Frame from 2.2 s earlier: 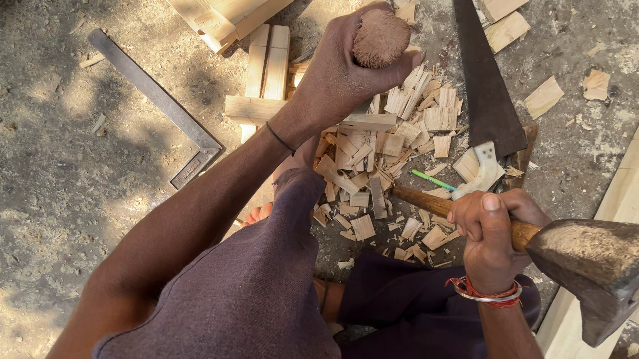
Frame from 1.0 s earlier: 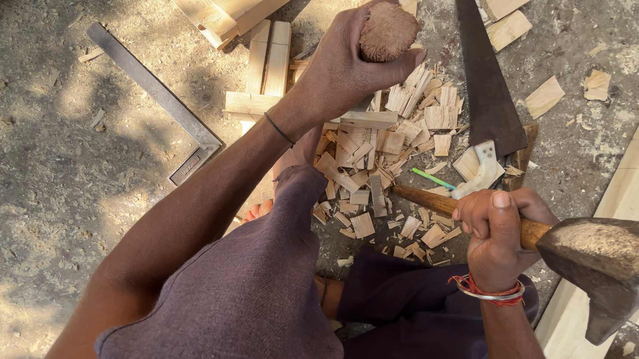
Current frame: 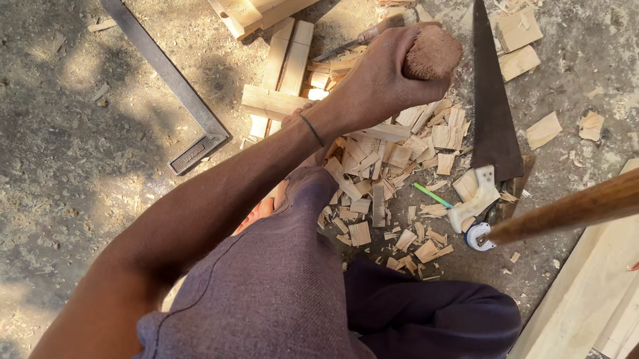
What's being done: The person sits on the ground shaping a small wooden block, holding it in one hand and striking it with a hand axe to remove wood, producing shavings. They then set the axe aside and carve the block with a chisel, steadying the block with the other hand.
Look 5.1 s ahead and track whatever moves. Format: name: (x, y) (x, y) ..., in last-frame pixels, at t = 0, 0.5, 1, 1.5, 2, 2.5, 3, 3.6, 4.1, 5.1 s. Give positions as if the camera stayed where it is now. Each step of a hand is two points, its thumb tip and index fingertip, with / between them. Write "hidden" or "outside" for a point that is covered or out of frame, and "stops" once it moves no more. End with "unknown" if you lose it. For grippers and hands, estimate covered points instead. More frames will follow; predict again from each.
wide chisel with frayed wooden handle: (427, 57) (415, 71) (392, 99) (400, 86) (373, 91) (372, 90) (373, 85) (377, 106) (422, 124) (412, 63)
hand axe (adze) with wooden handle: (599, 202) (588, 147) (478, 162) (529, 254) (521, 262) (530, 265) (536, 269) (528, 260) (534, 260) (525, 262)
left hand: (447, 92)/(447, 49) (438, 100)/(433, 51) (426, 118)/(412, 80) (416, 110)/(414, 78) (399, 97)/(384, 74) (395, 100)/(384, 86) (392, 108)/(382, 79) (397, 121)/(390, 102) (423, 145)/(434, 130) (457, 80)/(443, 49)
right hand: outside/(628, 166) (553, 127)/(544, 165) (437, 161)/(450, 184) (506, 215)/(496, 238) (504, 221)/(491, 243) (511, 224)/(499, 246) (515, 227)/(500, 250) (506, 220)/(494, 240) (509, 220)/(496, 243) (503, 222)/(492, 240)

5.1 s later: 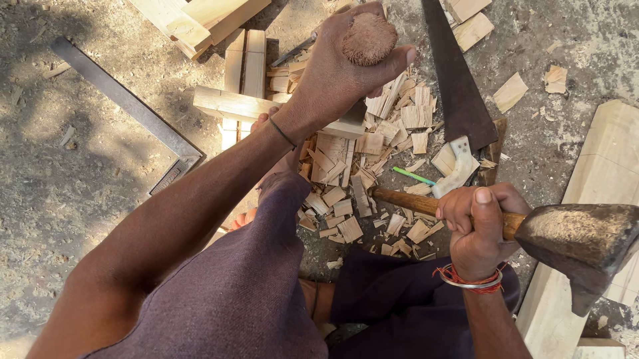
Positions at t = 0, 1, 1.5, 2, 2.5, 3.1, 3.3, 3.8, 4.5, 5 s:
wide chisel with frayed wooden handle: (365, 52) (386, 62) (402, 73) (392, 91) (381, 115) (354, 64) (358, 87) (337, 56) (380, 72) (182, 74)
hand axe (adze) with wooden handle: (511, 225) (516, 226) (522, 205) (475, 134) (449, 145) (464, 185) (432, 230) (433, 247) (409, 218) (409, 218)
pale wooden block with tenon: (278, 114) (278, 114) (278, 114) (278, 114) (278, 114) (278, 114) (278, 114) (278, 114) (278, 114) (267, 106)
left hand: (410, 61)/(393, 33) (426, 79)/(402, 27) (435, 90)/(410, 32) (429, 105)/(423, 60) (422, 127)/(420, 87) (392, 71)/(369, 65) (391, 93)/(377, 73) (379, 56)/(359, 62) (428, 86)/(406, 91) outside/(195, 17)
right hand: (483, 190)/(477, 209) (487, 191)/(481, 211) (497, 172)/(496, 197) (439, 128)/(463, 150) (422, 140)/(437, 137) (442, 183)/(455, 201) (417, 228)/(431, 243) (416, 246)/(429, 259) (363, 146)/(376, 132) (327, 129)/(322, 116)

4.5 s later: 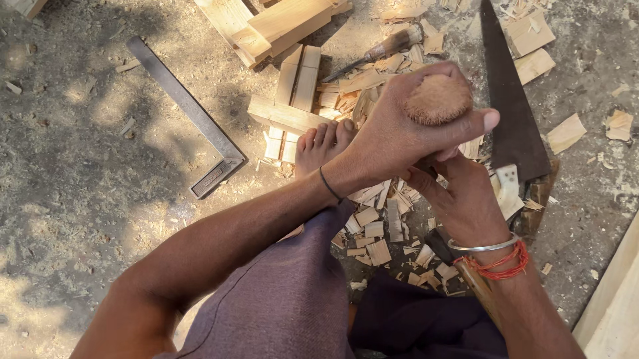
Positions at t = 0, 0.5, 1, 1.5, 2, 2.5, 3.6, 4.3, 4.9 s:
wide chisel with frayed wooden handle: (434, 102) (243, 83) (357, 22) (270, 107) (334, 83) (448, 37) (435, 82) (431, 76) (457, 81)
pale wooden block with tenon: (321, 126) (312, 121) (402, 38) (345, 124) (344, 113) (319, 136) (317, 131) stops
left hand: (484, 122)/(458, 122) outside/(263, 33) (386, 58)/(368, 4) (323, 131)/(327, 108) (352, 103)/(353, 74) (498, 57)/(487, 15) (480, 103)/(462, 85) (473, 87)/(456, 74) (487, 100)/(472, 77)
right hand: (401, 169)/(415, 156) (364, 146)/(361, 133) (373, 102)/(367, 94) (396, 160)/(397, 126) (391, 146)/(391, 115) (378, 160)/(385, 131) (430, 257)/(448, 252) (429, 255)/(449, 250) (451, 255)/(440, 274)

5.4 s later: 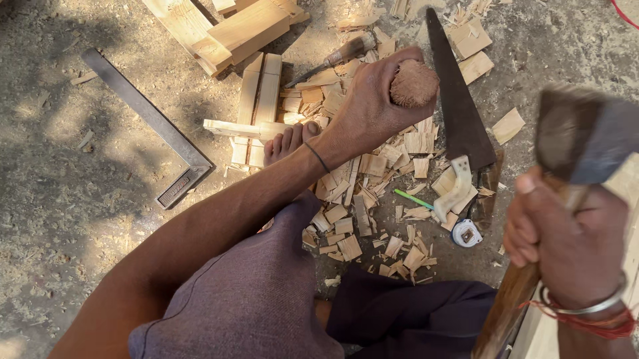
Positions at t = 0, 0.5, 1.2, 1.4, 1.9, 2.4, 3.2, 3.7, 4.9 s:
wide chisel with frayed wooden handle: (409, 87) (399, 107) (364, 72) (376, 62) (376, 72) (380, 78) (394, 96) (383, 101) (462, 116)
hand axe (adze) with wooden handle: (559, 204) (482, 146) (500, 197) (488, 224) (479, 239) (482, 239) (488, 225) (458, 142) (507, 242)
left hand: (434, 107)/(425, 64) (425, 128)/(420, 88) (409, 75)/(392, 71) (412, 72)/(398, 57) (413, 82)/(398, 62) (418, 92)/(400, 70) (421, 112)/(402, 69) (423, 120)/(413, 82) (478, 137)/(469, 115)
right hand: (513, 184)/(518, 208) (447, 143)/(469, 155) (475, 178)/(473, 193) (467, 198)/(470, 212) (455, 215)/(459, 225) (461, 217)/(463, 228) (457, 197)/(465, 229) (440, 155)/(455, 177) (483, 211)/(478, 235)

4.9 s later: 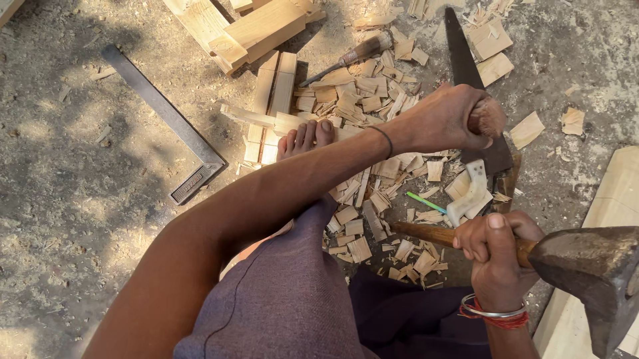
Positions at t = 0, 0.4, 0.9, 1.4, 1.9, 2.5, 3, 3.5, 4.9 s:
wide chisel with frayed wooden handle: (479, 120) (403, 52) (384, 84) (399, 91) (428, 107) (409, 115) (393, 133) (370, 108) (408, 104)
hand axe (adze) with wooden handle: (525, 252) (534, 263) (537, 268) (529, 269) (531, 271) (610, 266) (627, 211) (511, 228) (529, 267)
left hand: (495, 142)/(487, 118) (430, 64)/(407, 69) (419, 85)/(410, 83) (440, 118)/(417, 111) (454, 131)/(440, 108) (437, 137)/(422, 97) (412, 157)/(407, 136) (410, 133)/(384, 130) (436, 133)/(415, 124)
right hand: (499, 218)/(492, 242) (497, 223)/(491, 246) (499, 228)/(492, 250) (494, 232)/(486, 250) (498, 234)/(490, 253) (622, 230)/(579, 272) (557, 178)/(542, 219) (474, 197)/(471, 207) (505, 236)/(500, 250)

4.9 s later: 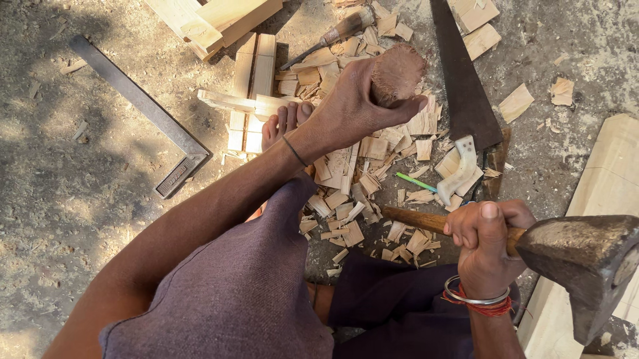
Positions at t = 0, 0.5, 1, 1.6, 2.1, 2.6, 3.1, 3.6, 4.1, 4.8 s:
wide chisel with frayed wooden handle: (392, 82) (395, 101) (386, 109) (368, 111) (318, 49) (305, 37) (287, 35) (279, 31) (287, 30) (356, 43)
hand axe (adze) with wooden handle: (515, 240) (500, 211) (567, 171) (436, 151) (416, 238) (407, 245) (407, 245) (407, 245) (407, 245) (410, 250)
pale wooden block with tenon: (278, 108) (278, 108) (278, 108) (278, 108) (278, 108) (278, 108) (302, 111) (297, 121) (295, 117) (281, 123)
left hand: (421, 111)/(401, 102) (417, 117)/(405, 91) (404, 130)/(397, 113) (390, 134)/(384, 118) (358, 52)/(341, 57) (353, 38)/(338, 43) (331, 29)/(319, 46) (324, 22)/(311, 40) (328, 19)/(317, 32) (397, 69)/(394, 31)
right hand: (495, 212)/(491, 226) (416, 132)/(429, 145) (573, 125)/(550, 159) (412, 143)/(424, 138) (404, 226)/(406, 238) (406, 191)/(408, 199) (358, 120)/(367, 121) (368, 118)/(373, 149) (348, 145)/(353, 118) (401, 228)/(415, 225)

